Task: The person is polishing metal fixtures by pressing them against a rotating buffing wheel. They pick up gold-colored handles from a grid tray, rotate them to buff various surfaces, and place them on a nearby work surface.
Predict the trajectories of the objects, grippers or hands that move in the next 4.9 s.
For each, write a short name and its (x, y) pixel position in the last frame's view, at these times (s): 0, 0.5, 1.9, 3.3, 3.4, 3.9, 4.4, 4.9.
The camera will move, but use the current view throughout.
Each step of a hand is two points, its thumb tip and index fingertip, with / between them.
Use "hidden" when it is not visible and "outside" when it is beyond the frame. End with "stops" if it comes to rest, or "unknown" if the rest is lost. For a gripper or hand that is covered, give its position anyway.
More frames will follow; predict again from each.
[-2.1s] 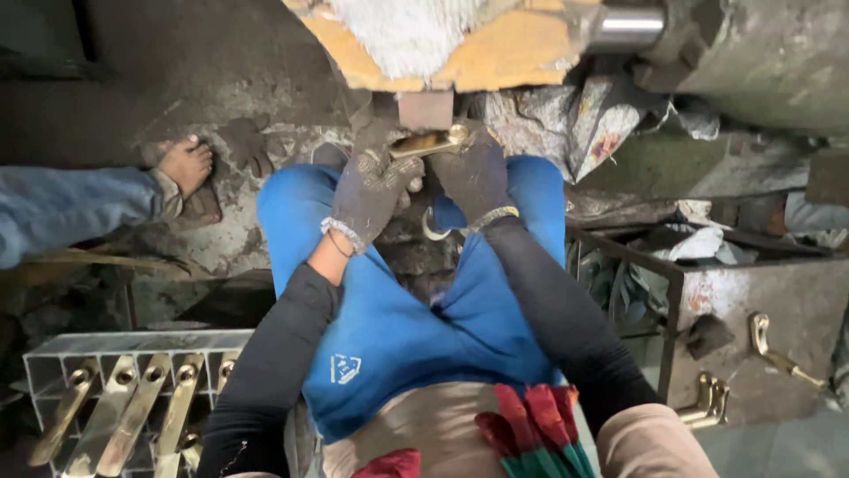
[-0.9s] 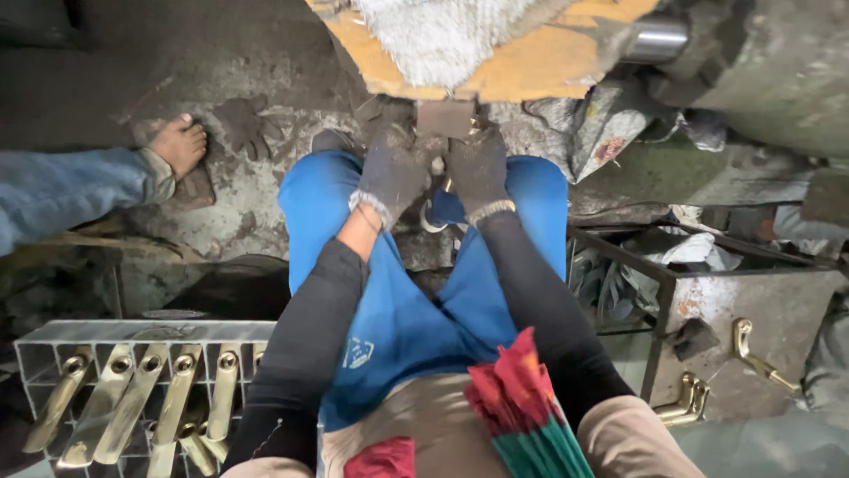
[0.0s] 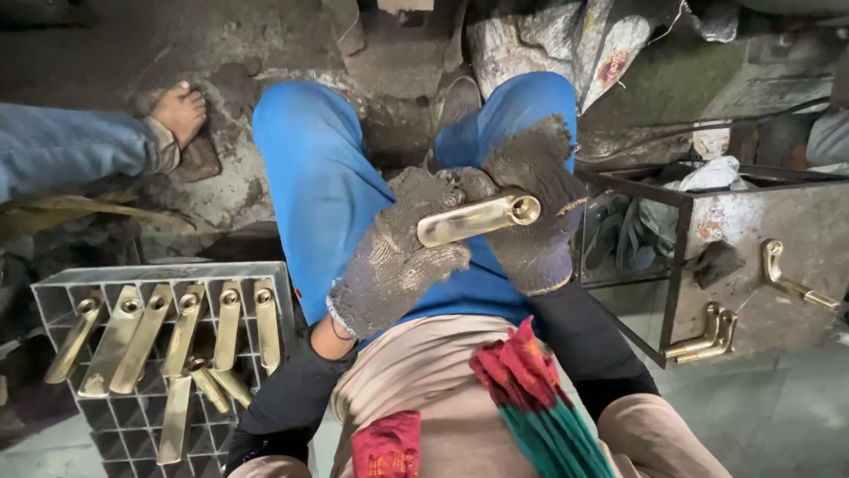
L-shaped brass lever handle: (480, 219) (436, 109) (455, 159) (457, 177) (464, 225) (493, 246) (485, 223) (491, 164)
left hand: (459, 258)/(457, 200) (420, 130)/(426, 136) (440, 180)/(437, 152) (400, 130)/(444, 160) (422, 173)/(461, 201) (472, 187)/(485, 190) (484, 233)/(484, 170) (492, 225)/(506, 206)
right hand: (471, 184)/(494, 170) (442, 104)/(455, 76) (450, 144)/(465, 125) (452, 173)/(474, 153) (457, 217)/(485, 202) (484, 256)/(520, 243) (479, 251)/(506, 236) (737, 245)/(734, 261)

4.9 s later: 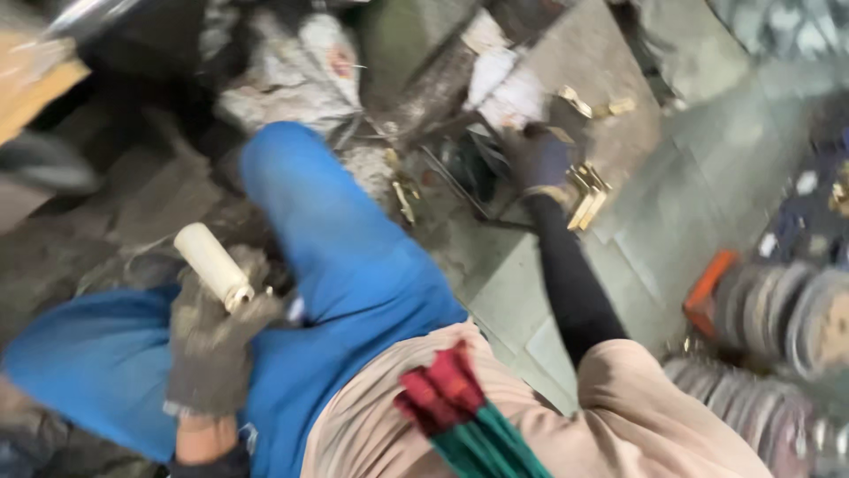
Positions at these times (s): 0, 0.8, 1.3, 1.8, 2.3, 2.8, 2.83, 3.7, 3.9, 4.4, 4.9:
L-shaped brass lever handle: (215, 266) (180, 260) (161, 258) (231, 265) (181, 249) (207, 220) (207, 225) (236, 274) (289, 299) (196, 232) (222, 250)
left hand: (273, 303)/(259, 285) (219, 248)/(203, 237) (214, 284)/(204, 264) (278, 321)/(233, 284) (97, 249)/(167, 224) (206, 233)/(185, 204) (196, 231)/(178, 204) (184, 281)/(231, 258) (261, 328)/(241, 296) (183, 252)/(135, 218) (195, 225)/(185, 200)
right hand: (510, 125)/(523, 135) (132, 266)/(163, 240) (379, 149)/(379, 119) (361, 235)/(344, 221) (179, 296)/(183, 279) (161, 260)/(148, 248) (167, 260)/(153, 255) (241, 312)/(204, 304) (261, 366)/(241, 347) (168, 288)/(162, 276) (243, 254)/(222, 241)

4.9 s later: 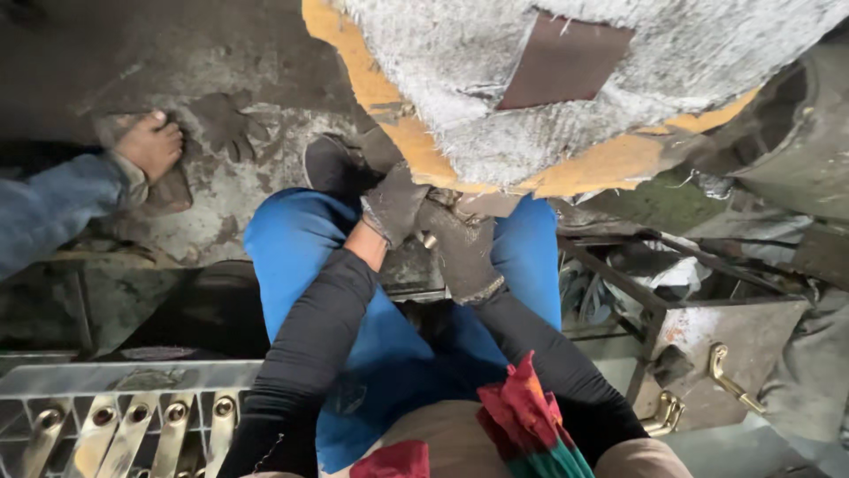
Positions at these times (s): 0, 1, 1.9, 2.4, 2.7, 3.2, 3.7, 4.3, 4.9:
L-shaped brass lever handle: (478, 262) (483, 324) (443, 209) (526, 368) (518, 347) (461, 250) (436, 184) (503, 321) (525, 399)
left hand: (437, 188)/(451, 166) (418, 277)/(431, 258) (398, 165)/(418, 184) (463, 362)/(477, 342) (473, 381)/(478, 357) (408, 249)/(414, 245) (411, 173)/(413, 178) (440, 338)/(454, 329) (480, 396)/(483, 362)
right hand: (439, 236)/(439, 215) (457, 370)/(465, 346) (429, 251)/(428, 230) (541, 357)/(500, 330) (527, 350)/(477, 305) (469, 177)/(447, 181) (423, 183)/(426, 146) (563, 256)/(519, 256) (607, 342)/(574, 324)

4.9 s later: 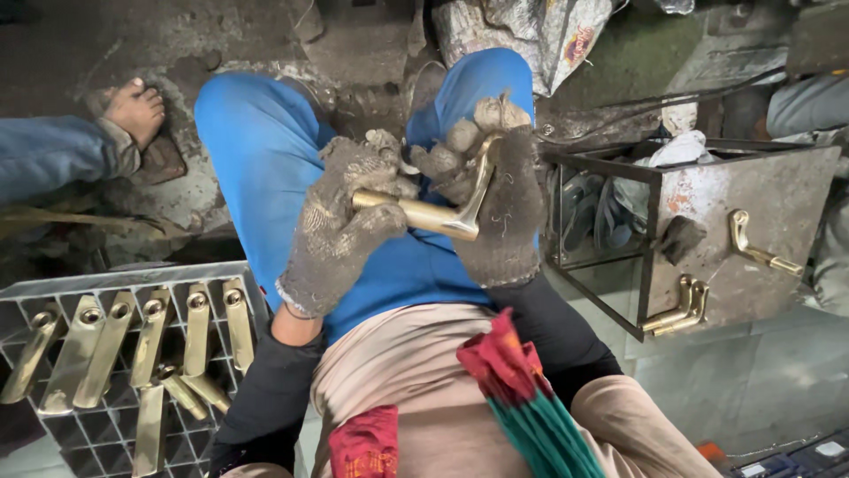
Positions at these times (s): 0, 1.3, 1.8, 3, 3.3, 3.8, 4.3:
L-shaped brass lever handle: (454, 215) (470, 215) (450, 211) (438, 217) (439, 220) (440, 216) (429, 211)
dark brown abrasive piece: (681, 239) (681, 239) (587, 187) (485, 217) (486, 218) (484, 228) (461, 233)
left hand: (400, 217)/(395, 180) (425, 200)/(419, 175) (399, 196)/(399, 165) (391, 206)/(387, 177) (390, 212)/(386, 183) (392, 215)/(389, 184) (387, 210)/(381, 183)
right hand: (529, 128)/(487, 119) (654, 202)/(647, 196) (576, 212)/(601, 184) (464, 244)/(483, 202) (465, 250)/(492, 202) (464, 259)/(489, 206) (448, 261)/(458, 241)

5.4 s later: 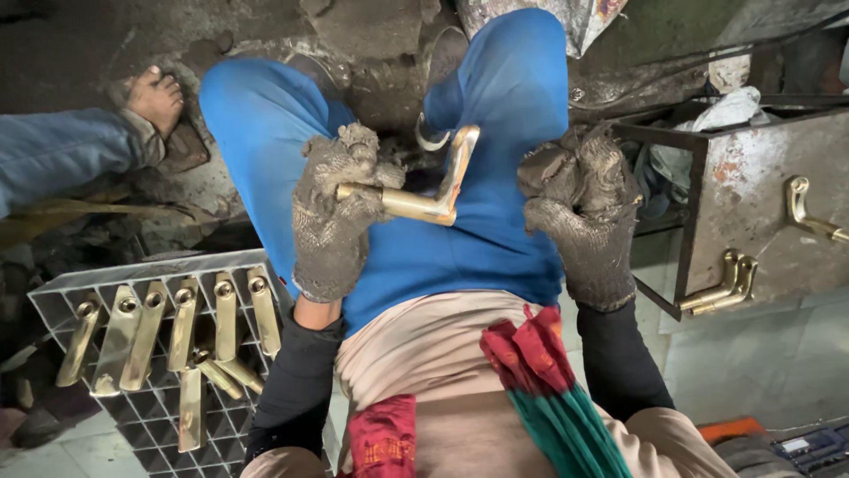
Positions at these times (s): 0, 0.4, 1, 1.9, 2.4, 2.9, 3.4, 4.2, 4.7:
L-shaped brass lever handle: (435, 204) (382, 105) (346, 29) (421, 225) (436, 226) (471, 214) (546, 194) (674, 211) (788, 326)
dark brown abrasive piece: (547, 173) (534, 161) (518, 147) (559, 178) (705, 181) (728, 184) (717, 212) stops
left hand: (377, 202)/(368, 164) (318, 77)/(322, 66) outside (354, 201)/(358, 138) (381, 196)/(384, 162) (423, 177)/(442, 169) (497, 186)/(481, 171) (569, 248)/(569, 222) (494, 187)/(490, 183)
right hand: (530, 208)/(556, 149) (520, 193)/(538, 156) (509, 183)/(527, 114) (542, 206)/(559, 167) (647, 176)/(673, 165) (704, 174)/(755, 179) (570, 229)/(579, 213) (641, 230)/(645, 203) (743, 311)/(763, 307)

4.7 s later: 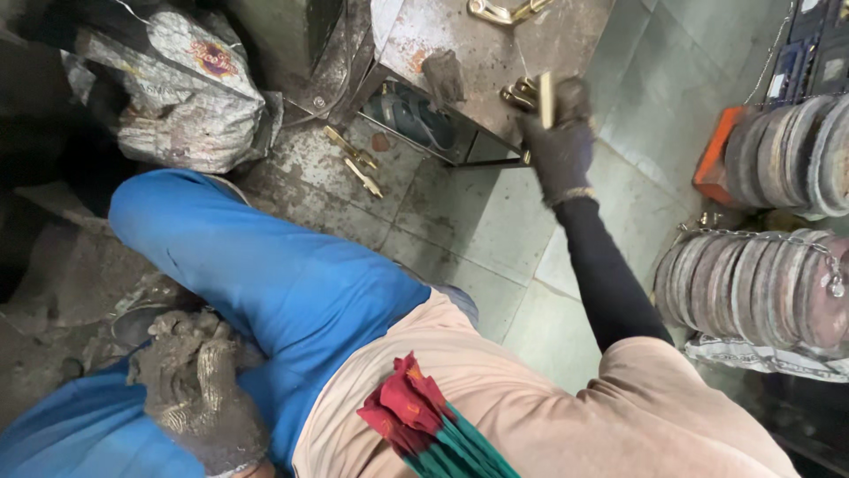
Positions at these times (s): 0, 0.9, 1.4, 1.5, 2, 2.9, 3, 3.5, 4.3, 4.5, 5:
L-shaped brass lever handle: (545, 104) (563, 95) (548, 90) stops
brass lever handle with jointed stem: (504, 12) (504, 12) (504, 12) (504, 12) (385, 56) (178, 315) (145, 304) (161, 266) (134, 305) (235, 326) (199, 351)
left hand: (219, 344)/(221, 337) (235, 333)/(229, 322) (228, 342)/(233, 330) (222, 345)/(227, 335) (216, 341)/(193, 328) (124, 361)/(110, 351) (91, 344)/(94, 331) (100, 297)/(123, 284) (118, 325)/(126, 317) (159, 404)/(138, 386) (123, 406)/(117, 383)
right hand: (529, 115)/(537, 93) (562, 133)/(565, 122) (583, 54)/(594, 43) (558, 20)/(574, 10) (427, 52)/(431, 58) (201, 335)/(181, 328) (158, 324)/(148, 316) (185, 291)/(169, 292) (140, 345)/(141, 343) (274, 317)/(263, 313) (223, 362)/(207, 364)

